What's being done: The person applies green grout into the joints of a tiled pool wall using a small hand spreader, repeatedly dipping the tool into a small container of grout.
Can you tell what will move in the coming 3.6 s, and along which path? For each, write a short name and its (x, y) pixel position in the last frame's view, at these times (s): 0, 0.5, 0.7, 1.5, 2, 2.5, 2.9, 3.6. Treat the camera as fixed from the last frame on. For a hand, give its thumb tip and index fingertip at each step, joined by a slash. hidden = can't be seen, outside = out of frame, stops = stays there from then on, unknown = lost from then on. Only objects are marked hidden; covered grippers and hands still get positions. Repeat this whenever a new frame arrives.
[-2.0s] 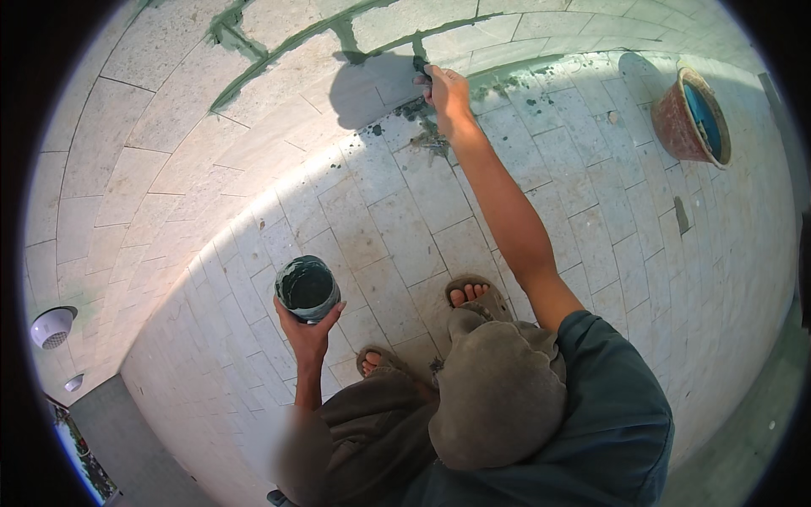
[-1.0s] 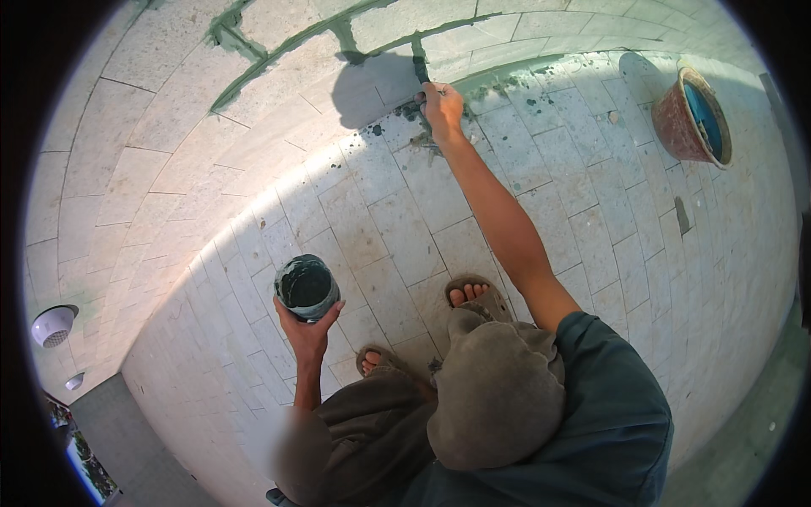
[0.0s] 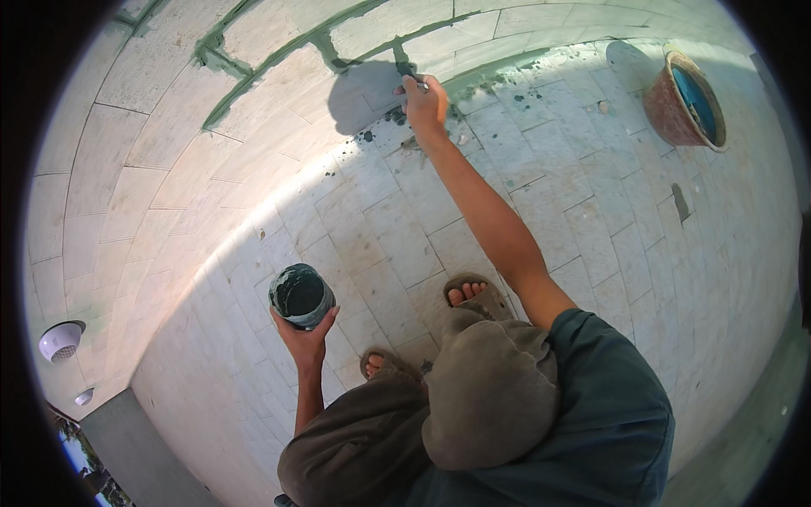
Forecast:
small round grout container: (300, 295) (315, 289) (327, 290) (345, 290) (320, 291) stops
small dark grout spreader: (412, 75) (349, 151) (336, 240) (363, 287) (372, 194) (477, 65) (440, 75) (429, 79)
left hand: (335, 308)/(288, 286) (349, 305)/(297, 279) (355, 307)/(298, 276) (362, 310)/(315, 276) (346, 307)/(291, 283) (347, 310)/(293, 284) (347, 308)/(293, 281) (348, 305)/(303, 281)
right hand: (407, 77)/(408, 79) (357, 157)/(357, 155) (348, 246)/(339, 233) (367, 295)/(363, 290) (388, 187)/(374, 190) (474, 69)/(480, 63) (437, 80)/(446, 74) (424, 86)/(434, 73)

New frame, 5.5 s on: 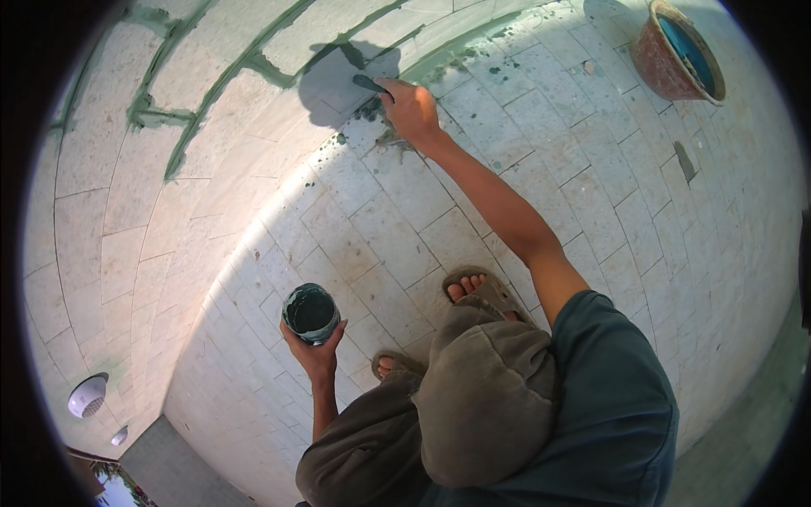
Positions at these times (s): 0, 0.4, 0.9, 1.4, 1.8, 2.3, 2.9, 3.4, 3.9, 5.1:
small dark grout spreader: (370, 85) (423, 44) (362, 87) (414, 49) (388, 69) (384, 69) (388, 66) (386, 78) (399, 55) (403, 63)
right hand: (381, 91)/(380, 77) (426, 55)/(433, 41) (364, 98)/(366, 82) (415, 54)/(420, 48) (383, 71)/(379, 85) (394, 68)/(392, 79) (384, 75)/(390, 72) (389, 88)/(393, 78) (395, 60)/(397, 51) (396, 69)/(402, 59)

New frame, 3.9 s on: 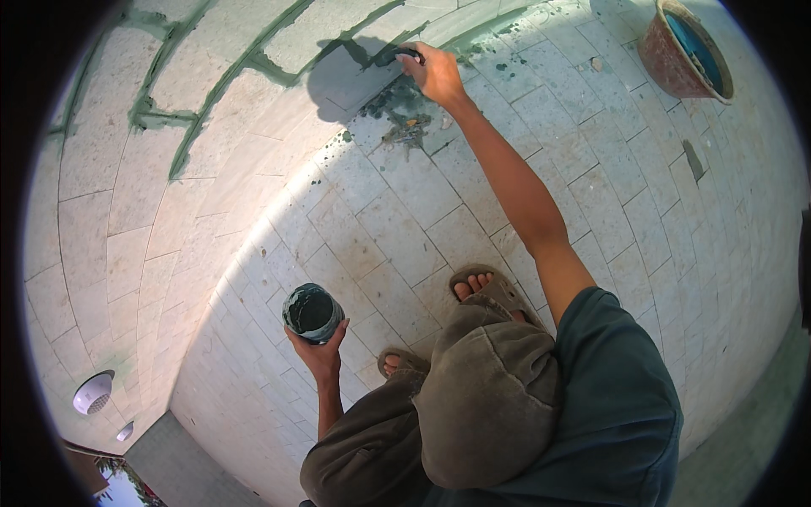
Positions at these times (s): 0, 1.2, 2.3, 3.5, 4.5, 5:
small dark grout spreader: (403, 52) (407, 60) (395, 64) (406, 71) (401, 57) (424, 47)
right hand: (399, 58)/(401, 48) (400, 67)/(406, 56) (387, 69)/(396, 58) (401, 80)/(413, 67) (407, 61)/(410, 47) (424, 55)/(432, 45)

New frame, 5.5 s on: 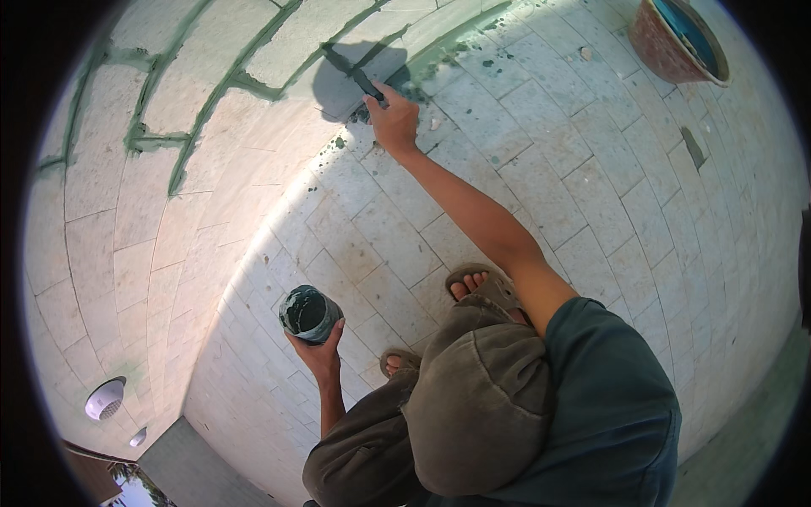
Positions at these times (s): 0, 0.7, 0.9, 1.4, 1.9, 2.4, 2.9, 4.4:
small round grout container: (310, 316) (314, 310) (332, 297) (338, 311) (354, 305) (364, 304) (359, 305) (320, 317)
small dark grout spreader: (367, 86) (339, 160) (334, 227) (331, 298) (356, 281) (363, 285) (364, 305) (351, 92)
left hand: (342, 320)/(296, 308) (350, 317)/(301, 303) (364, 310)/(304, 291) (366, 317)/(304, 303) (382, 325)/(327, 288) (383, 325)/(335, 288) (380, 325)/(327, 290) (350, 326)/(307, 311)
right hand: (368, 95)/(374, 81) (350, 169)/(345, 153) (351, 231)/(339, 213) (359, 309)/(335, 307) (383, 294)/(367, 294) (390, 292)/(379, 291) (371, 302)/(362, 291) (351, 110)/(356, 90)

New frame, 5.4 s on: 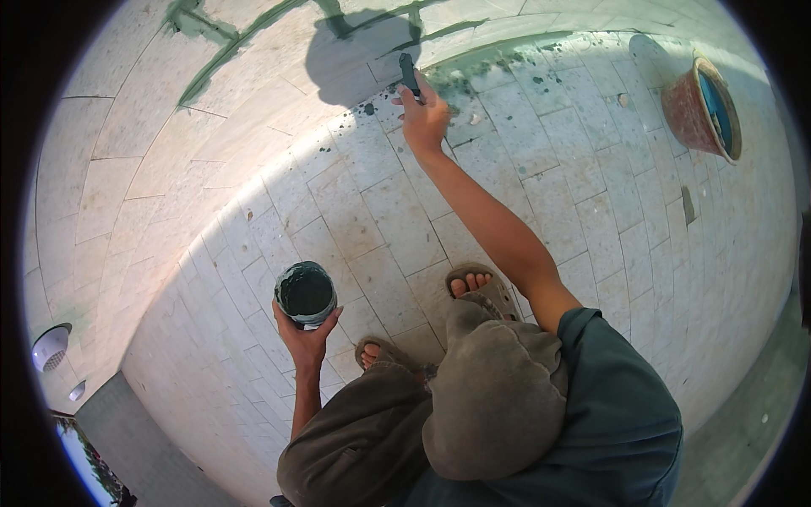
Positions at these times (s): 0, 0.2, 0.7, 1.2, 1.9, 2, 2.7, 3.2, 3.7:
small dark grout spreader: (409, 74) (411, 60) (412, 76) (379, 70) (371, 75) (367, 80) (370, 80) (381, 79) (389, 78)
right hand: (400, 87)/(410, 70) (400, 77)/(411, 60) (404, 91)/(413, 74) (377, 85)/(381, 66) (367, 91)/(377, 73) (365, 96)/(374, 78) (368, 99)/(378, 81) (378, 96)/(388, 78) (388, 87)/(393, 72)

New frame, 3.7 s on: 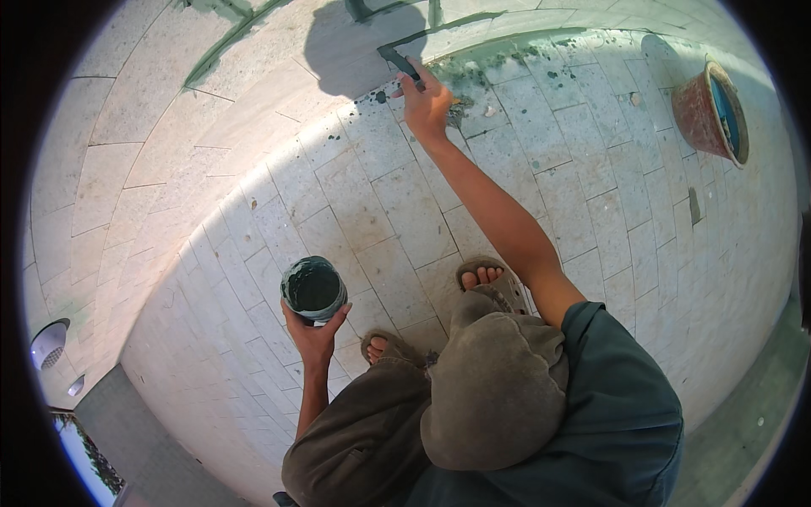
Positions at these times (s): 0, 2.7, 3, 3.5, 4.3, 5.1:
small round grout container: hidden (307, 293) (309, 295) (312, 293) (318, 289) (336, 283)
small dark grout spreader: (404, 66) (450, 44) (440, 53) (382, 76) (325, 221) (339, 273)
right hand: (403, 76)/(408, 60) (446, 49)/(448, 38) (436, 60)/(448, 49) (385, 91)/(390, 73) (345, 223)/(331, 202) (355, 282)/(349, 271)

